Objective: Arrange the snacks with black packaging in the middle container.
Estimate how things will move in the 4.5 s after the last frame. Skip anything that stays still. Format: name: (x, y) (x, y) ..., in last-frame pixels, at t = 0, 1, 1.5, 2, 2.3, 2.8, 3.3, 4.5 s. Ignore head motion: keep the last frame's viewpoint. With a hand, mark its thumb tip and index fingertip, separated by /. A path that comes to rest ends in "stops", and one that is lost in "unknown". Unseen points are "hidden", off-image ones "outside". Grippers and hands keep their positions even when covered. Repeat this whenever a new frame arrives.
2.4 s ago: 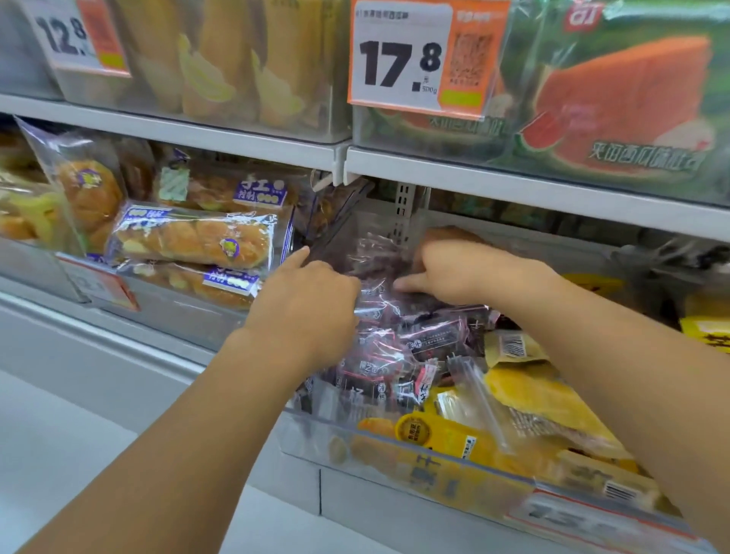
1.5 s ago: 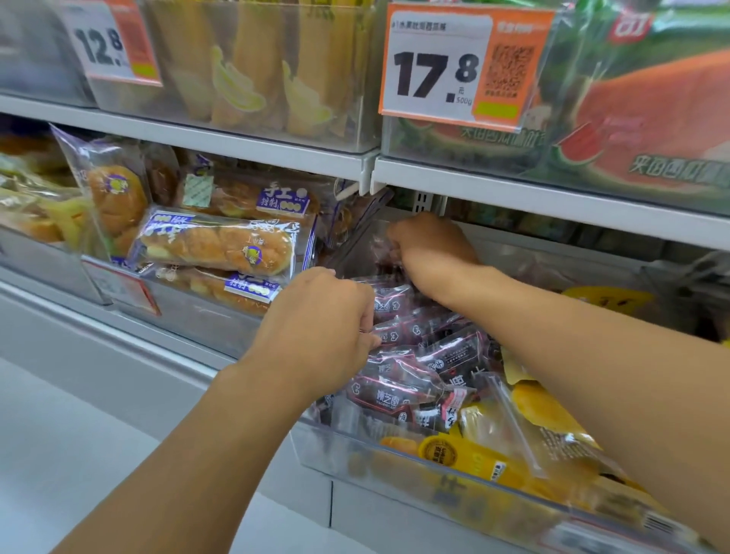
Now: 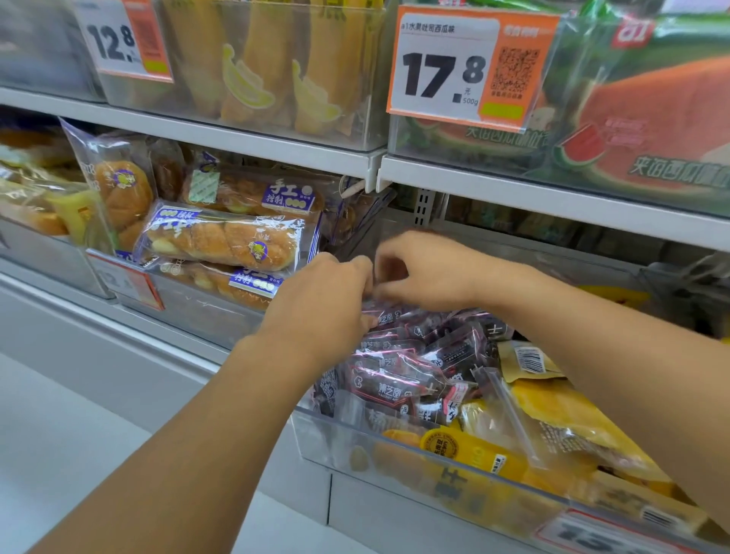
black snack packet: (379, 299) (400, 296) (381, 285) (385, 318) (370, 314) (388, 307) (412, 298) hidden
black snack packet: (390, 380) (390, 380) (390, 380) (390, 380) (390, 380) hidden hidden (386, 352)
yellow dried mango pouch: (570, 425) (570, 425) (570, 425) (570, 425) (570, 425) (587, 514) (584, 346) hidden
left hand: (383, 314)/(368, 290) (368, 289)/(379, 288) (375, 299)/(365, 306) (366, 313)/(378, 309) (359, 294)/(372, 299) (488, 359)/(466, 385) (508, 452)/(504, 410) (344, 378)/(355, 334)
right hand: (368, 290)/(381, 282) (418, 313)/(386, 285) (380, 302)/(397, 289) (386, 299)/(388, 305) (372, 326)/(392, 315) outside/(488, 444) (564, 404)/(550, 392) (375, 323)/(397, 308)

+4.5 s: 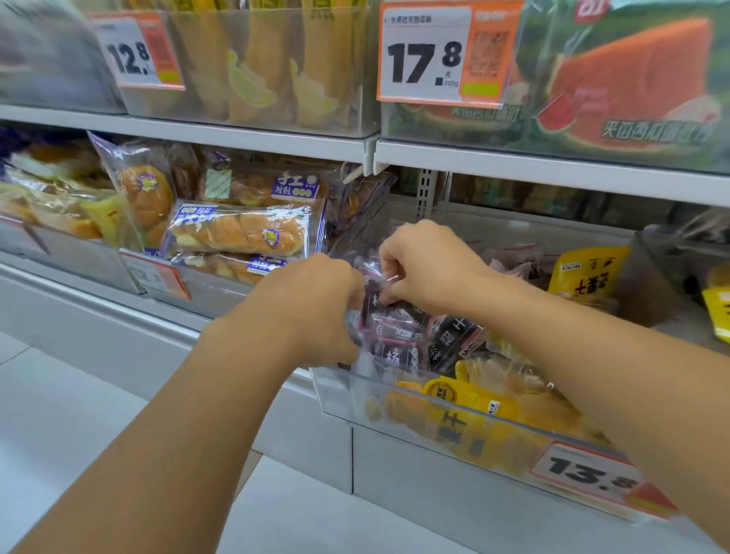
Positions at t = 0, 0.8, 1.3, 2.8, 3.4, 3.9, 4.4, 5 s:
black snack packet: (391, 320) (399, 311) (377, 301) hidden (400, 283) hidden hidden hidden
black snack packet: hidden (350, 347) (358, 352) (379, 301) (388, 346) (376, 353) (377, 396) (377, 396)
black snack packet: hidden hidden (428, 360) (428, 360) (434, 350) (408, 275) (388, 290) (350, 298)
left hand: (355, 344)/(363, 305) (346, 329)/(350, 329) (360, 275)/(342, 299) (381, 280)/(359, 244) (386, 347)/(407, 323) (349, 334)/(345, 306) (373, 305)/(378, 273) (337, 310)/(340, 265)
right hand: (381, 296)/(399, 281) (406, 292)/(445, 309) (397, 299)/(393, 305) (396, 288)/(401, 297) (424, 367)/(453, 328) (421, 260)/(432, 236) (384, 286)/(405, 260) (407, 383)/(415, 383)

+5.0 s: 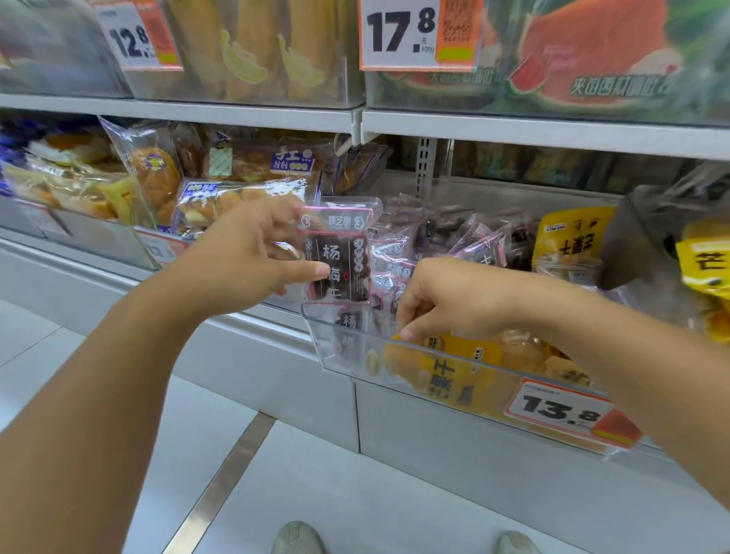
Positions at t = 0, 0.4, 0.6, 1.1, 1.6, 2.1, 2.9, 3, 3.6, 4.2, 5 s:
black snack packet: (339, 257) (352, 277) (373, 300) hidden hidden hidden hidden hidden hidden hidden hidden
yellow dried mango pouch: (443, 368) (549, 366) (550, 365) (537, 360) stops
left hand: (328, 269)/(330, 228) (348, 286)/(337, 259) (339, 318)/(358, 300) (432, 313)/(400, 293) (414, 298)/(392, 256) (424, 281)/(414, 243) (404, 289)/(396, 254) (405, 290)/(398, 255) (410, 298)/(410, 246) (411, 300)/(409, 252) (437, 309)/(434, 269)
right hand: (396, 336)/(404, 336) (523, 340)/(534, 336) (505, 362)/(519, 343) (404, 272)/(419, 269) (396, 271)/(388, 277) (434, 238)/(440, 220) (437, 264)/(441, 236) (438, 258)/(436, 226) (438, 234)/(444, 217) (436, 244)/(437, 216) (438, 269)/(453, 251)

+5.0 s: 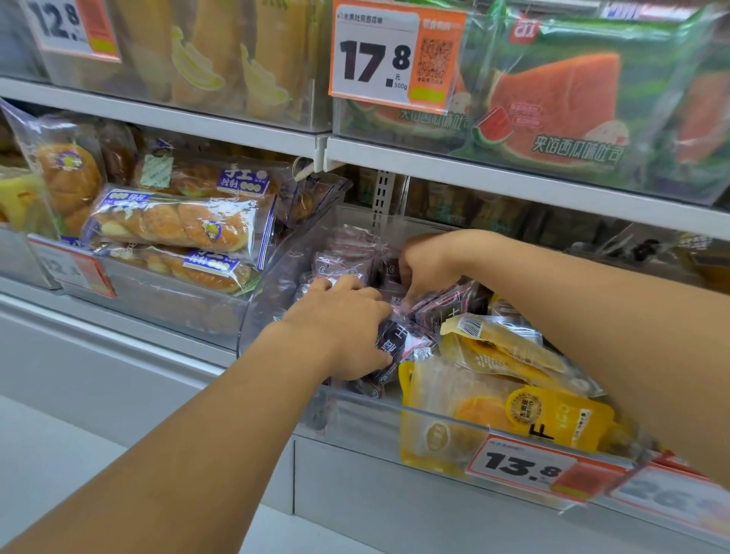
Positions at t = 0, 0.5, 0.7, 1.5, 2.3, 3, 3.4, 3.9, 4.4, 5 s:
black snack packet: (394, 340) (400, 340) (400, 340) (401, 345) (402, 312) hidden hidden hidden hidden hidden
black snack packet: (447, 306) (447, 306) (447, 306) hidden (464, 286) (419, 303) (391, 344) (384, 356) (385, 344) (384, 353)
yellow dried mango pouch: (502, 343) (502, 343) (502, 343) (502, 343) (502, 343) (502, 343) (502, 343) (502, 343) (502, 343) (517, 338)
left hand: (393, 353)/(390, 308) (403, 355)/(381, 306) (399, 364)/(397, 294) (401, 378)/(403, 308) (402, 330)/(392, 291) (361, 267)/(378, 251) (399, 346)/(399, 282) (384, 374)/(368, 329) (388, 343)/(399, 291) (376, 361)/(393, 295)
right hand: (394, 308)/(409, 290) (397, 310)/(413, 290) (400, 283)/(416, 267) (407, 314)/(429, 314) (466, 260)/(469, 270) (431, 266)/(436, 272) (387, 289)/(401, 300) (415, 324)/(429, 318) (401, 289)/(397, 267) (474, 363)/(477, 344)

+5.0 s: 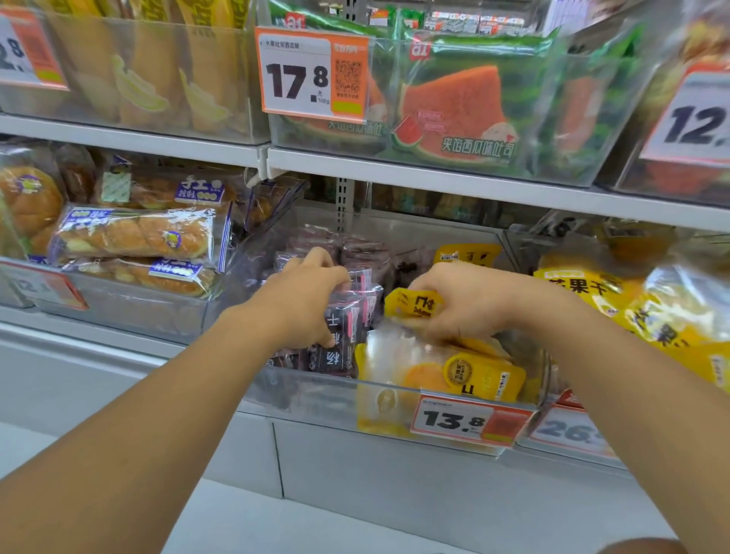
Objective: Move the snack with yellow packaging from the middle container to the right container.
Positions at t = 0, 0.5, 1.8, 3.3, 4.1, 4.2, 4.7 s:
yellow dried mango pouch: (428, 311) (447, 317) (504, 299) (326, 271) (327, 255) (332, 258) (342, 258)
left hand: (334, 345)/(347, 285) (342, 329)/(356, 273) (413, 358)/(398, 360) (266, 285)/(314, 234) (291, 299)/(302, 219) (313, 287)/(313, 209) (376, 301)/(375, 258)
right hand: (415, 338)/(419, 321) (421, 339)/(421, 337) (451, 318)/(446, 304) (351, 289)/(321, 240) (379, 255)/(335, 199) (392, 258)/(357, 205) (406, 317)/(413, 272)

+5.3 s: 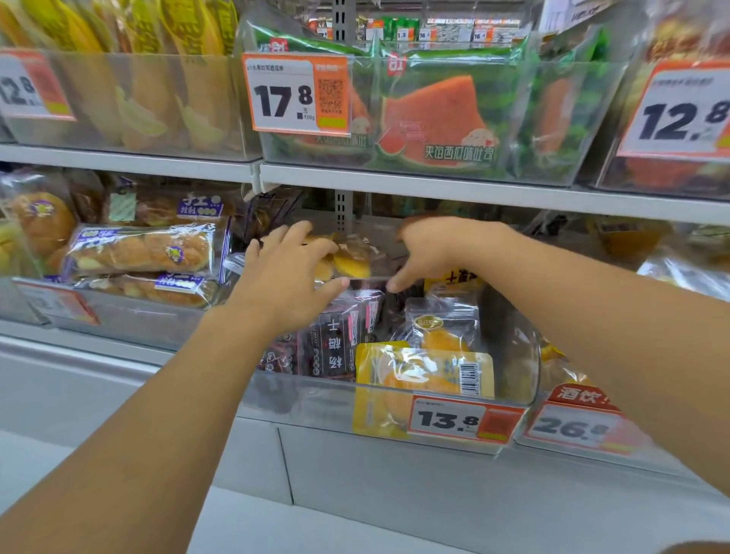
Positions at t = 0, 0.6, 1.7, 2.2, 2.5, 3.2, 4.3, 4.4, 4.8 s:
black snack packet: hidden hidden hidden (393, 287) (354, 331) (337, 351) (339, 342) (337, 338) (351, 347)
yellow dried mango pouch: (331, 263) (305, 260) stops
left hand: (348, 279)/(337, 245) (380, 300)/(386, 281) (366, 323)/(374, 318) (332, 328)/(336, 268) (323, 316)/(333, 284) (340, 369)/(346, 302) (333, 368)/(339, 298) (329, 361)/(334, 297) (324, 355)/(337, 291)
right hand: (384, 292)/(403, 259) (442, 336)/(443, 297) (386, 312)/(423, 300) (389, 277)/(409, 263) (356, 309)/(356, 292) (349, 375)/(321, 307) (343, 377)/(360, 324) (335, 371)/(352, 307) (444, 305)/(447, 306)

